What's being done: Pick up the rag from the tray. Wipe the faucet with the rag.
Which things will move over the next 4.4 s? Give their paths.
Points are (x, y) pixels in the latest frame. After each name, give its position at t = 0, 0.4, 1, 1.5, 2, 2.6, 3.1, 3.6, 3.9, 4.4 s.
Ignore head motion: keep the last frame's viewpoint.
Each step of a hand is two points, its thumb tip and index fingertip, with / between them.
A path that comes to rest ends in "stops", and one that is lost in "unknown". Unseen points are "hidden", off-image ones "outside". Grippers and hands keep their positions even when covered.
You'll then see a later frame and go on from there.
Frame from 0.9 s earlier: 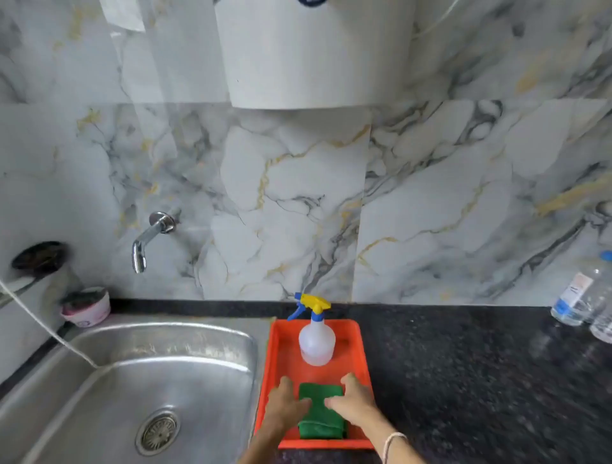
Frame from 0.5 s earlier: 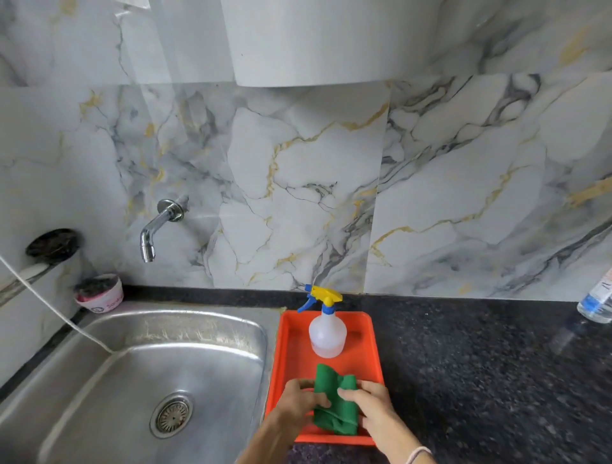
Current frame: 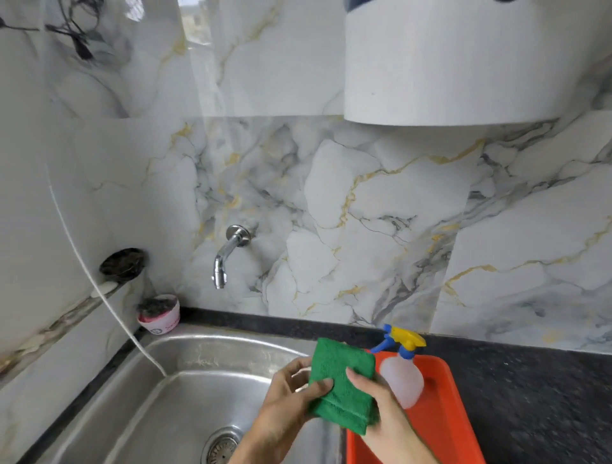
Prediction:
green rag: (341, 385) (287, 334) (210, 246) (234, 235) (224, 264) (224, 220) (221, 243) (217, 280) (239, 284) (225, 269)
left hand: (335, 394)/(326, 375) (217, 284)/(209, 278) (207, 199)/(199, 176) stops
right hand: (333, 380)/(326, 362) (291, 332)/(288, 325) (216, 234)/(204, 237) (250, 239)/(233, 233) (233, 258)/(220, 258) (224, 229)/(216, 210) (202, 252)/(221, 245) (211, 283)/(208, 276) (243, 276)/(243, 267) (237, 253)/(216, 258)

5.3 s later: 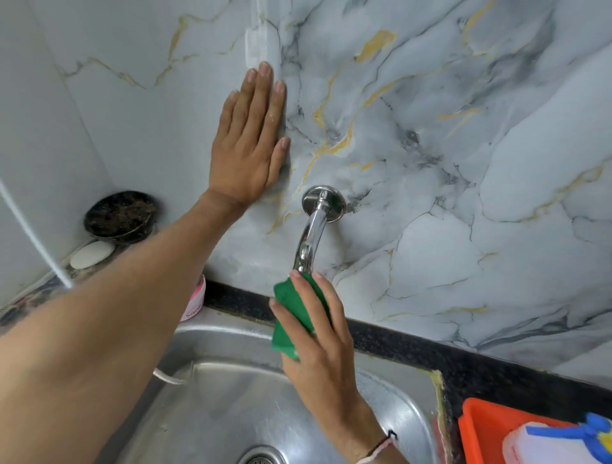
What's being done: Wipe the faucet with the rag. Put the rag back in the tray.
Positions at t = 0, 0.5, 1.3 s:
green rag: (297, 314) outside outside
left hand: (278, 131)/(271, 80) outside outside
right hand: (293, 322)/(273, 302) outside outside

